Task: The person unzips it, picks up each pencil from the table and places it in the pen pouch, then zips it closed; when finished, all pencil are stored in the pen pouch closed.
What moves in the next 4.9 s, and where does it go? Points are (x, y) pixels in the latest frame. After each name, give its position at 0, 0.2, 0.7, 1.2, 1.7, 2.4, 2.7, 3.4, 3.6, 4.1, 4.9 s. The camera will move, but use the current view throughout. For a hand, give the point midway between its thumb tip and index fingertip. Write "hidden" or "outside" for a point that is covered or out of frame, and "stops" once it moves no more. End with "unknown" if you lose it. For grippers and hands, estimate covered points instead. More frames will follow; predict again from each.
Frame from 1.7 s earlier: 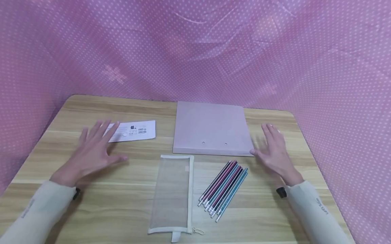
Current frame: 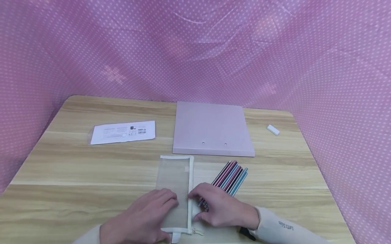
translucent mesh zipper pouch: (174, 188) (174, 192) (172, 190) (171, 175) (190, 150) (199, 138) (199, 140) (201, 141) (201, 141) (200, 140) (199, 135)
left hand: (172, 219) (170, 222) (167, 223) (171, 200) (178, 163) (196, 143) (193, 144) (193, 145) (192, 144) (186, 142) (176, 135)
right hand: (188, 207) (188, 212) (187, 217) (189, 201) (206, 159) (200, 141) (198, 145) (203, 145) (205, 144) (211, 138) (230, 122)

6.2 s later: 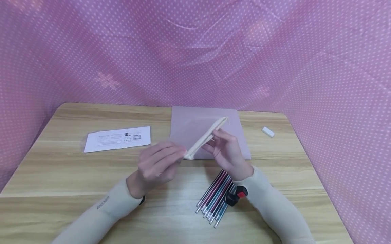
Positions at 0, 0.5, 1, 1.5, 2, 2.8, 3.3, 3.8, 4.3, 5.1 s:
translucent mesh zipper pouch: (199, 141) (191, 150) (185, 149) (179, 146) (177, 161) (174, 164) stops
left hand: (182, 152) (194, 152) (178, 140) (157, 129) (173, 143) stops
right hand: (210, 130) (193, 148) (195, 147) (205, 146) (195, 158) (195, 158) (207, 170) (211, 179) (214, 179) (212, 177)

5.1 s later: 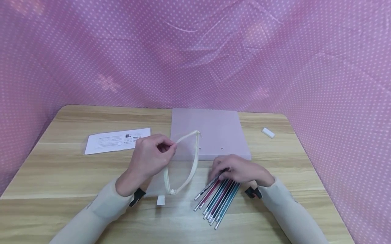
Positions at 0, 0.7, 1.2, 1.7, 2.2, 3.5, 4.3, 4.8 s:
translucent mesh zipper pouch: (173, 167) (174, 165) (181, 166) stops
black striped pencil: (213, 182) (205, 164) (197, 162) (190, 165) (188, 166) hidden hidden hidden
left hand: (173, 146) (172, 145) (181, 152) (183, 154) (183, 153) stops
right hand: (212, 178) (201, 161) (193, 154) (187, 155) (185, 155) (199, 151) (213, 170) (212, 181)

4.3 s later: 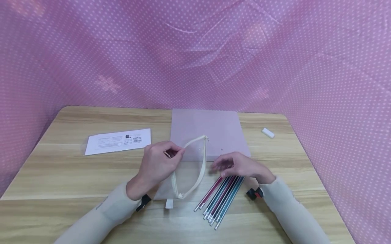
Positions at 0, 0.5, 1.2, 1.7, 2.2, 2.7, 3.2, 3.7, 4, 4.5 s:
pink striped pencil: (212, 188) (212, 188) (214, 191) (215, 191) (217, 187) (213, 167) (209, 172) (200, 166) (193, 166) (190, 165)
right hand: (213, 171) (212, 181) (215, 185) (214, 186) (214, 184) (209, 168) (203, 170) (195, 159) (189, 156) (187, 159)

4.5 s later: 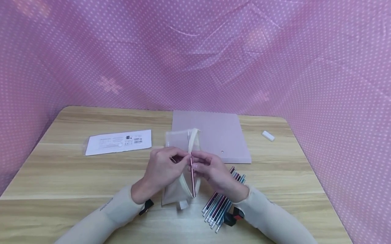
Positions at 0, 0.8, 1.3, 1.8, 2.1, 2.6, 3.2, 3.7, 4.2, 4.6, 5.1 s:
pink striped pencil: (220, 193) (220, 193) (220, 193) (220, 193) (220, 193) (220, 193) (220, 193) (218, 191) (218, 191) (219, 188) (221, 179)
bunch of striped pencils: (223, 202) (223, 202) (223, 202) (223, 202) (223, 202) (223, 202) (224, 197) (222, 193) stops
right hand: (188, 160) (186, 159) (193, 157) (219, 151) (221, 155) (221, 192) (221, 192) (220, 186) (218, 184) (219, 184) (219, 178)

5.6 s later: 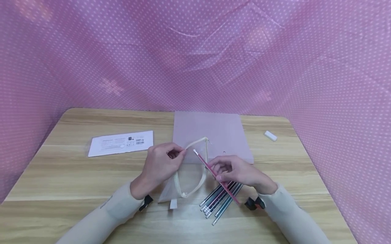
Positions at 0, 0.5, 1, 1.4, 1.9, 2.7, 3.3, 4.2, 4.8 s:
pink striped pencil: (217, 177) (207, 169) (196, 167) (195, 164) (188, 158) (183, 162) stops
bunch of striped pencils: (224, 195) (224, 195) (224, 195) (224, 195) (224, 195) (224, 195) (224, 195) (226, 191) (226, 185)
right hand: (209, 172) (200, 158) (192, 153) (193, 154) (191, 153) (207, 145) (227, 145) (226, 187) (225, 184)

